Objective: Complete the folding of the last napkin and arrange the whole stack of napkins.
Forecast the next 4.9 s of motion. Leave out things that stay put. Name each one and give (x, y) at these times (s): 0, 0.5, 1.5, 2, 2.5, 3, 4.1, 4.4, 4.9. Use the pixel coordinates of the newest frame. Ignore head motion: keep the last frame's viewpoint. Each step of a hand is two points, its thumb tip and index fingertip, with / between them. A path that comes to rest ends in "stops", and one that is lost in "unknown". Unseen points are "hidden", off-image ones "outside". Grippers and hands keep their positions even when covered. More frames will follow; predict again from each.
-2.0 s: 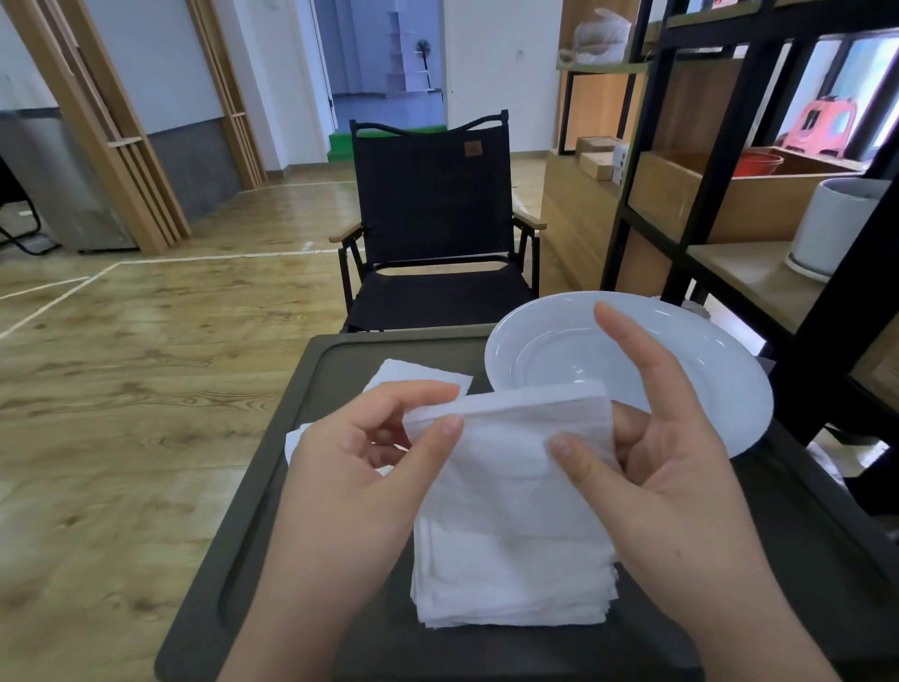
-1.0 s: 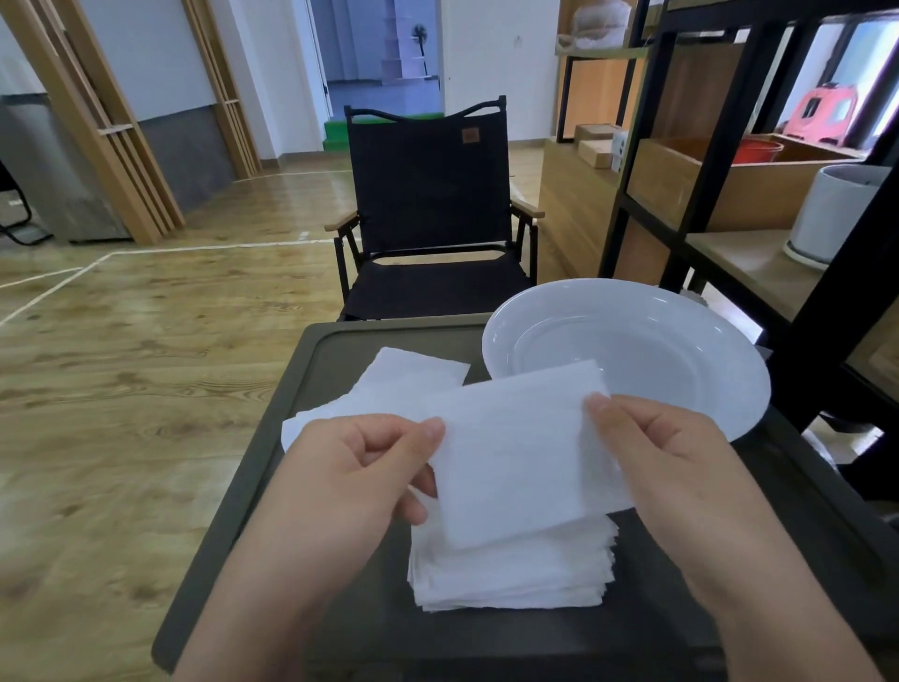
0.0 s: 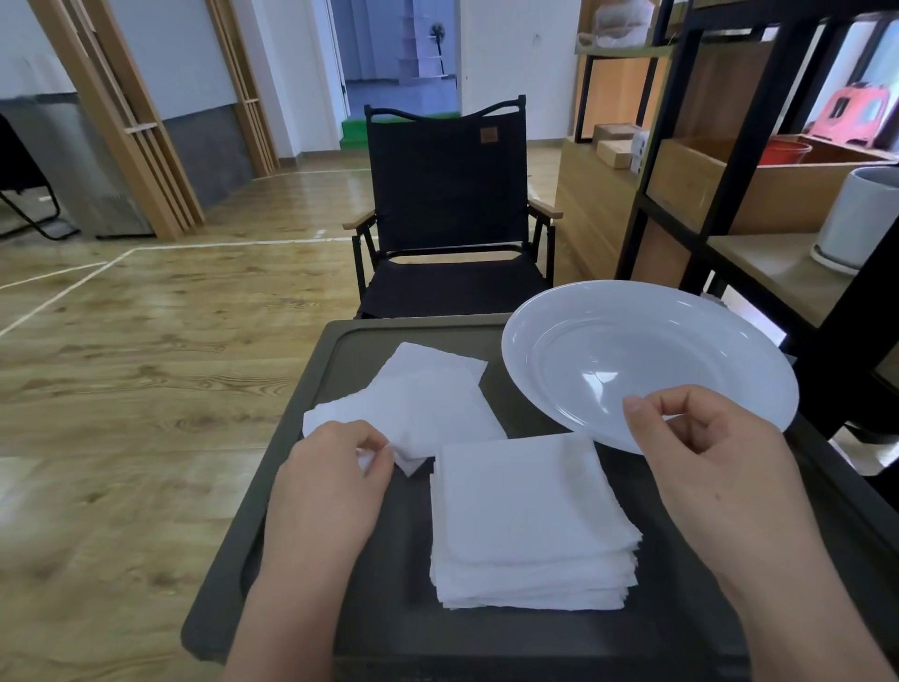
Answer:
white paper napkin: (407, 419) (379, 423) (378, 417) (384, 406) (526, 471) (535, 453) (529, 497) (529, 497) hidden
white paper napkin: hidden hidden hidden hidden (328, 424) (328, 424) (328, 424) (370, 409) (523, 407)
left hand: (383, 440)/(391, 446) (415, 465)/(411, 421) (406, 433)/(414, 443) (288, 359)/(348, 352) (503, 427)/(506, 369) (497, 421)/(491, 402) (417, 445)/(420, 437) (398, 429)/(408, 433) (437, 375)/(463, 379)
right hand: (630, 396)/(632, 427) (623, 398)/(625, 429) (620, 398)/(621, 426) (555, 415)/(565, 391) (548, 424)/(576, 326) (571, 443)/(555, 415) (629, 376)/(626, 383) (624, 376)/(627, 366) (516, 457)/(570, 319)

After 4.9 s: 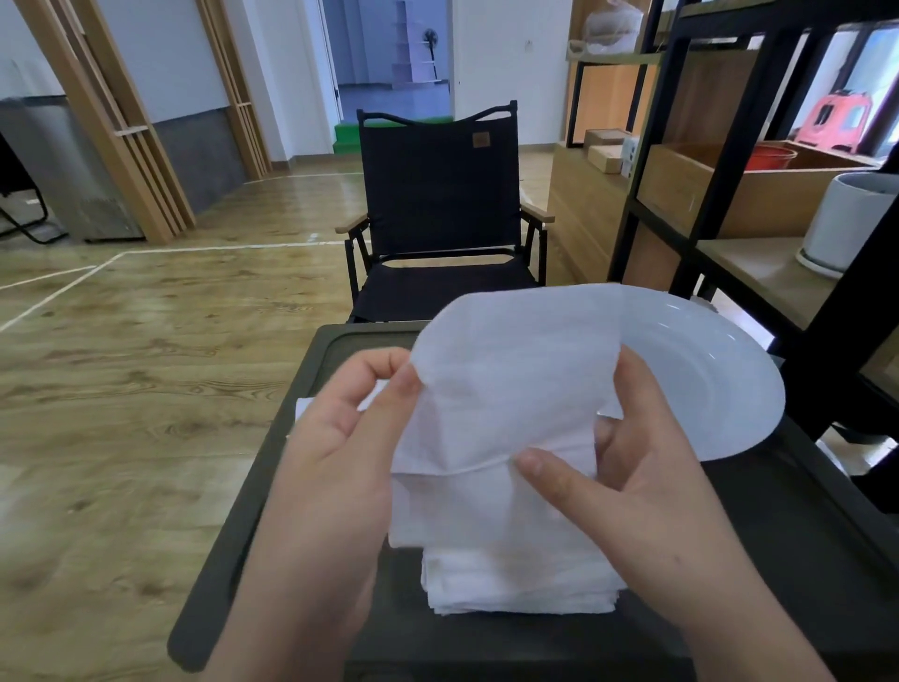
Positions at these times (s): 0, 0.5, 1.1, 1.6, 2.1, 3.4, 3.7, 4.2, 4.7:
white paper napkin: (506, 415) (523, 463) (509, 452) (521, 493) stops
white paper napkin: hidden (314, 409) (314, 409) (314, 409) (314, 409) (385, 387) (396, 379) (347, 429) (364, 390)
white paper napkin: (426, 374) (426, 374) (426, 374) (426, 374) (426, 374) (433, 409) (421, 438) (410, 493) (410, 493)
left hand: (426, 380)/(453, 384) (468, 427)/(458, 378) (465, 376)/(449, 396) (450, 432)/(429, 405) (408, 456)/(407, 430) (366, 397)/(379, 411) (359, 368)/(378, 388) (364, 420)/(339, 360) (313, 353)/(329, 342)
right hand: (506, 462)/(559, 323) (540, 442)/(561, 340) (566, 429)/(546, 404) (565, 438)/(585, 402) (618, 396)/(620, 392) (606, 398)/(607, 394) (556, 422)/(546, 390) (554, 420)/(547, 393) (541, 422)/(537, 384)

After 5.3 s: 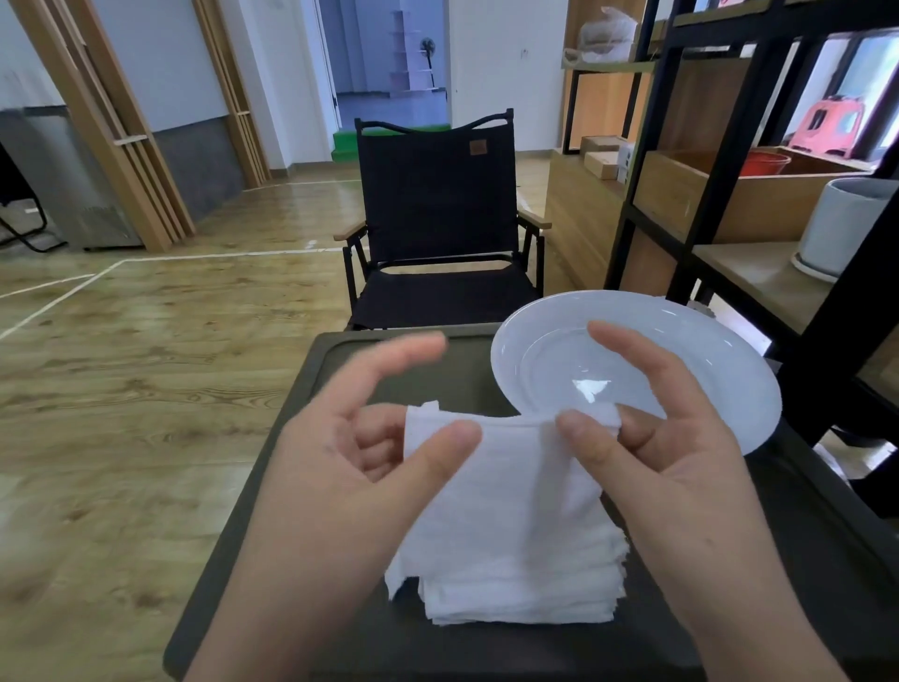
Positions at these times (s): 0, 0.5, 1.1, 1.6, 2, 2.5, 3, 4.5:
white paper napkin: (506, 485) (507, 469) (620, 421) (553, 442) (512, 510) (544, 547) stops
white paper napkin: (398, 574) (398, 574) (398, 574) (398, 574) (398, 574) (394, 489) (462, 443) (530, 507)
left hand: (508, 434)/(455, 333) (450, 417)/(450, 395) (380, 485)/(406, 475) (465, 396)/(525, 417) (468, 468)/(423, 527) (379, 445)/(373, 456) (424, 400)/(444, 382) (473, 372)/(415, 315)
right hand: (572, 433)/(592, 319) (542, 454)/(550, 421) (678, 386)/(640, 347) (599, 397)/(564, 377) (552, 451)/(584, 493) (587, 408)/(620, 443) (539, 424)/(511, 362) (540, 457)/(527, 444)

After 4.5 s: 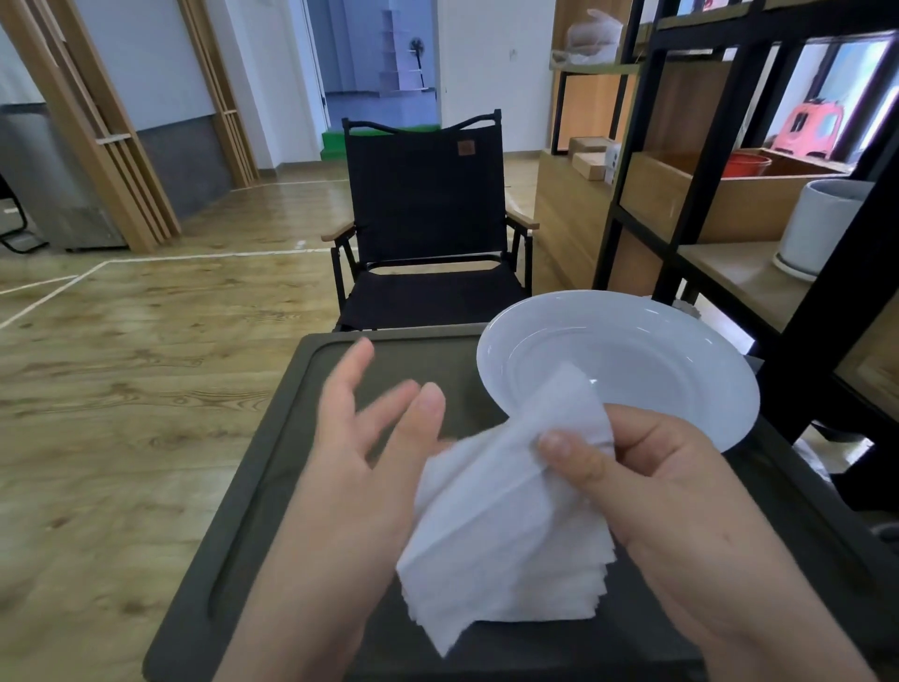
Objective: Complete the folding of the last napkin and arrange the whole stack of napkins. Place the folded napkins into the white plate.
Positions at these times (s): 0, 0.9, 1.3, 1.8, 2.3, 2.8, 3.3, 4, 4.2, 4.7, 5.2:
stack of folded white napkins: (527, 591) (527, 591) (527, 591) (527, 591) (527, 591) (497, 530) (477, 497) (482, 494) (498, 468) (587, 398) (623, 340)
white paper napkin: (503, 506) (505, 448) (501, 488) (503, 503) (509, 503) hidden hidden hidden hidden hidden hidden
left hand: (450, 373)/(395, 317) (468, 415)/(477, 414) (446, 430)/(410, 368) (448, 443)/(399, 385) (395, 404)/(375, 456) (464, 453)/(426, 492) (466, 497)/(462, 438) (478, 503)/(455, 424) (476, 441)/(473, 405) (518, 336)/(534, 374) (553, 332)/(574, 340)
right hand: (517, 456)/(506, 444) (558, 459)/(534, 380) (548, 429)/(560, 490) (544, 455)/(581, 511) (607, 416)/(618, 452) (523, 481)/(538, 507) (483, 506)/(473, 439) (495, 509)/(490, 432) (511, 462)/(508, 405) (657, 356)/(617, 364) (667, 335)/(652, 346)

